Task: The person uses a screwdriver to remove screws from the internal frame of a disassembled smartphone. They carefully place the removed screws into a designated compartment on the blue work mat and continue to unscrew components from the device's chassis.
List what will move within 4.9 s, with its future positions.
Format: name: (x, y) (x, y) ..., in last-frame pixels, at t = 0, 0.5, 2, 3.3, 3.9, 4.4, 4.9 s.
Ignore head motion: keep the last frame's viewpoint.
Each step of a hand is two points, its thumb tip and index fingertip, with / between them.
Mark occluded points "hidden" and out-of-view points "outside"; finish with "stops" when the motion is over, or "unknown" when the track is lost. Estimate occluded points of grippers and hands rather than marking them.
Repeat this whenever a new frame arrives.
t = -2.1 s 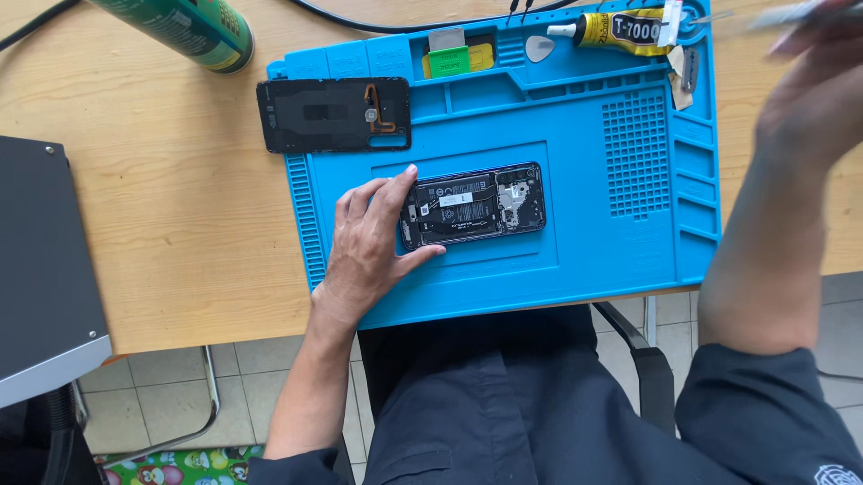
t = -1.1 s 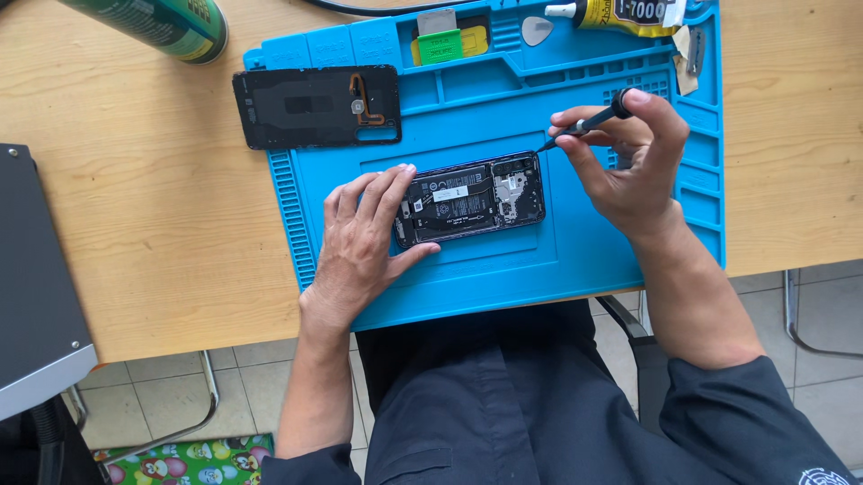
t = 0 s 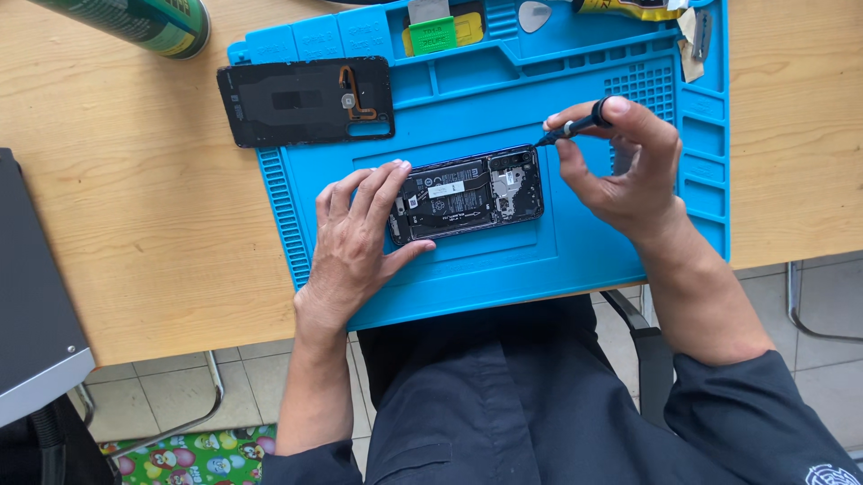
precision screwdriver: (573, 127) (572, 135) (573, 118) (576, 118) (577, 120) (579, 116) (585, 102)
right hand: (555, 153)/(605, 115) (569, 145)/(611, 122) (569, 127)/(586, 100) (591, 127)/(578, 95) (594, 119)/(558, 91) (598, 120)/(604, 66) (579, 120)/(578, 83)

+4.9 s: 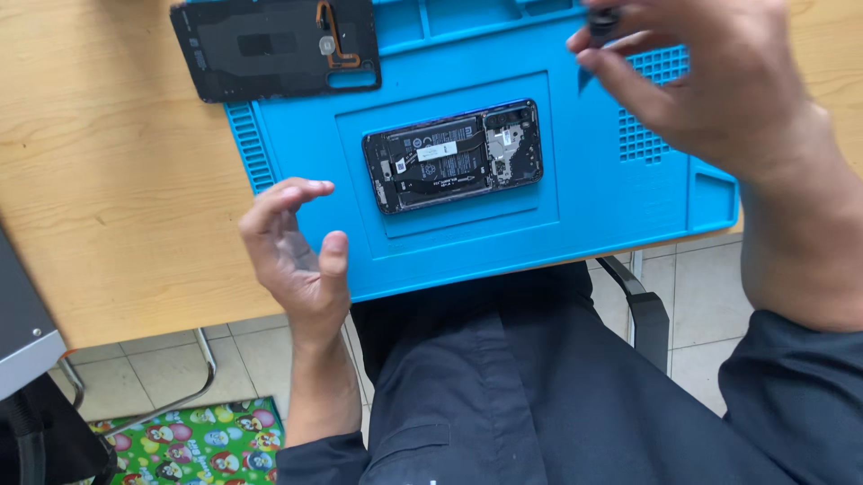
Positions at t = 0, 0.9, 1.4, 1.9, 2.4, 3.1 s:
precision screwdriver: (595, 47) (617, 80) (616, 79) (623, 79) (565, 79) (503, 90)
left hand: (338, 236)/(306, 204) (411, 209)/(402, 188) (411, 209)/(402, 185) (430, 211)/(420, 190) (433, 166)/(428, 157) (445, 202)/(430, 174)
right hand: (588, 69)/(588, 24) (622, 79)/(676, 37) (620, 78)/(677, 39) (648, 80)/(716, 27) (586, 71)/(631, 43) (518, 131)/(516, 102)

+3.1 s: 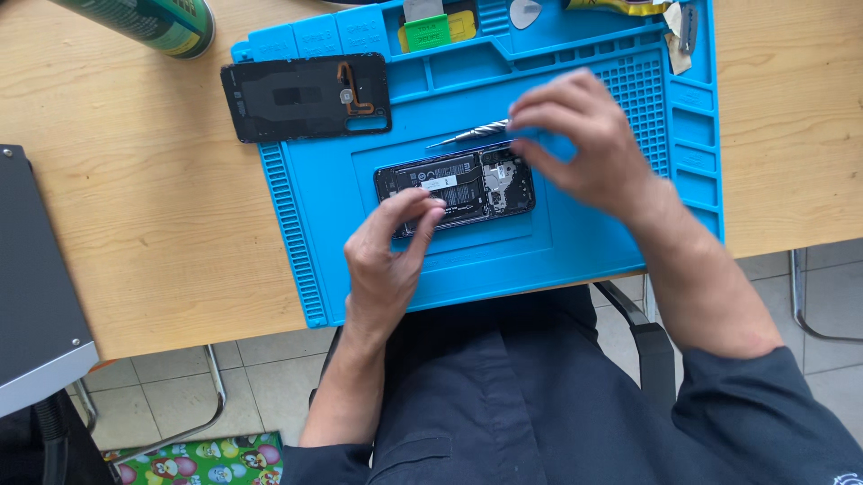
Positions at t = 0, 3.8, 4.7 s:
left hand: (444, 223)/(430, 198) (332, 207)/(324, 180) (334, 214)/(325, 187)

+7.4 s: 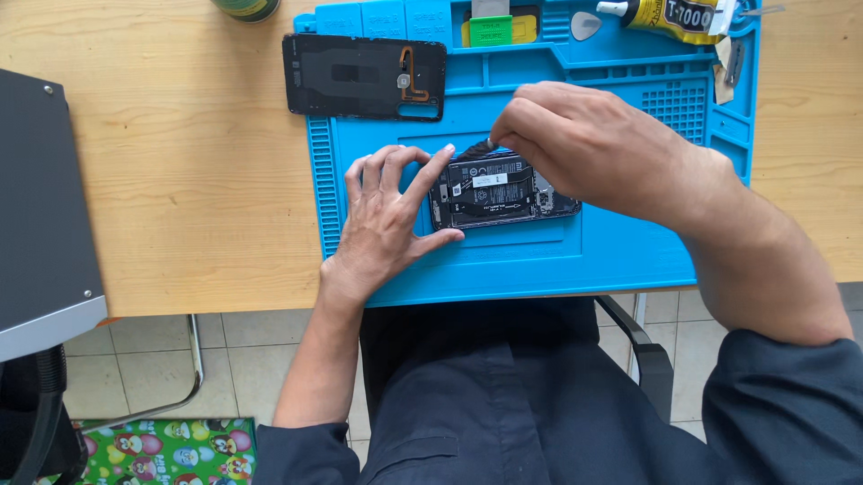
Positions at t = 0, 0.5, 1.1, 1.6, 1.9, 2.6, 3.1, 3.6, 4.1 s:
precision screwdriver: (488, 145) (456, 148) hidden hidden hidden (457, 144) (523, 113) (555, 112) (563, 112)
left hand: (463, 242)/(447, 155) (463, 242)/(434, 148) (461, 242)/(427, 165) (459, 242)/(429, 164) (459, 241)/(430, 161) (459, 242)/(430, 160) (441, 204)/(432, 167) (428, 160)/(437, 163) (502, 220)/(504, 224)
right hand: (509, 151)/(508, 139) (475, 145)/(482, 143) (474, 174)/(435, 155) (455, 168)/(395, 141) (446, 175)/(410, 129) (472, 170)/(422, 127) (549, 122)/(528, 111) (577, 122)/(576, 104) (502, 226)/(502, 217)

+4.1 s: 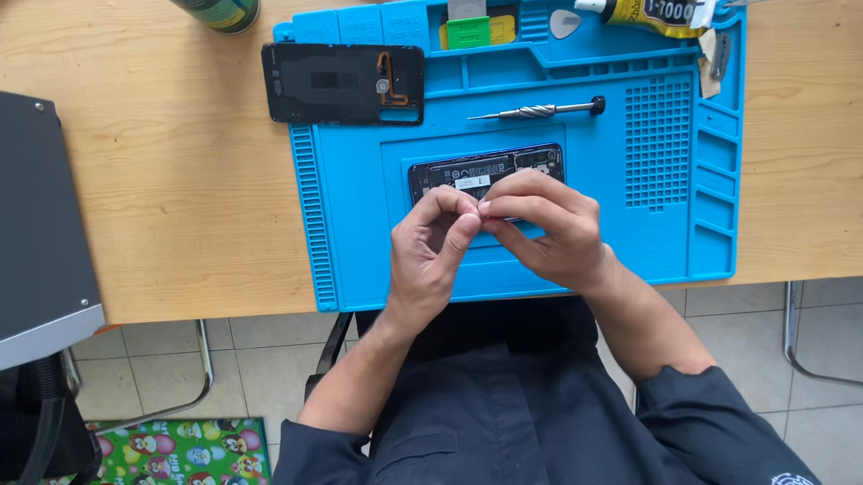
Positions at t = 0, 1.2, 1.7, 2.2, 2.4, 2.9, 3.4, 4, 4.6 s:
precision screwdriver: (539, 110) (539, 110) (539, 110) (539, 110) (539, 110) (539, 110) (539, 110) (539, 110) (561, 95)
left hand: (477, 223)/(481, 226) (490, 224)/(487, 221) (483, 226)/(487, 234) (481, 225)/(485, 234) (485, 227)/(488, 236) (426, 231)/(435, 242) (352, 195)/(353, 207) (227, 209)/(134, 197) (416, 162)/(404, 173)
right hand: (480, 228)/(479, 219) (494, 213)/(489, 225) (493, 219)/(487, 229) (487, 223)/(489, 223) (494, 217)/(493, 224) (604, 194)/(585, 201) (727, 113)/(720, 113) (574, 124)/(573, 87) (587, 105)/(589, 89)

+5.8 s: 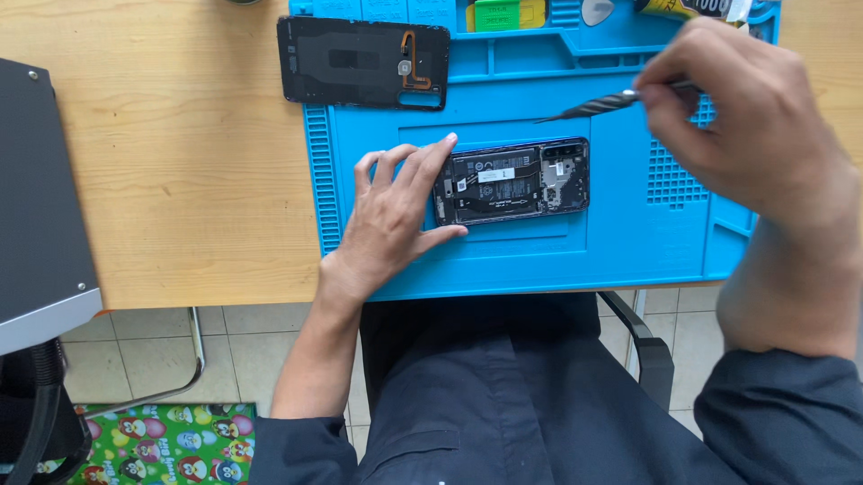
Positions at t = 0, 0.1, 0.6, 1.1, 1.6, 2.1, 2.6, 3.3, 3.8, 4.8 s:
precision screwdriver: (614, 101) (650, 112) (604, 144) (605, 146) (554, 160) (554, 145) (562, 148) (573, 153) (643, 128) (537, 146)
opened smartphone with exposed battery: (511, 182) (495, 185) stops
left hand: (465, 241)/(447, 148) (450, 241)/(438, 149) (442, 238)/(431, 156) stops
right hand: (649, 97)/(652, 98) (678, 107)/(682, 108) (620, 145)/(625, 144) (621, 149)/(623, 145) (598, 184)/(558, 156) (580, 182)/(551, 133) (584, 184)/(536, 132) (608, 169)/(584, 145) (664, 125)/(652, 123) (569, 173)/(549, 140)

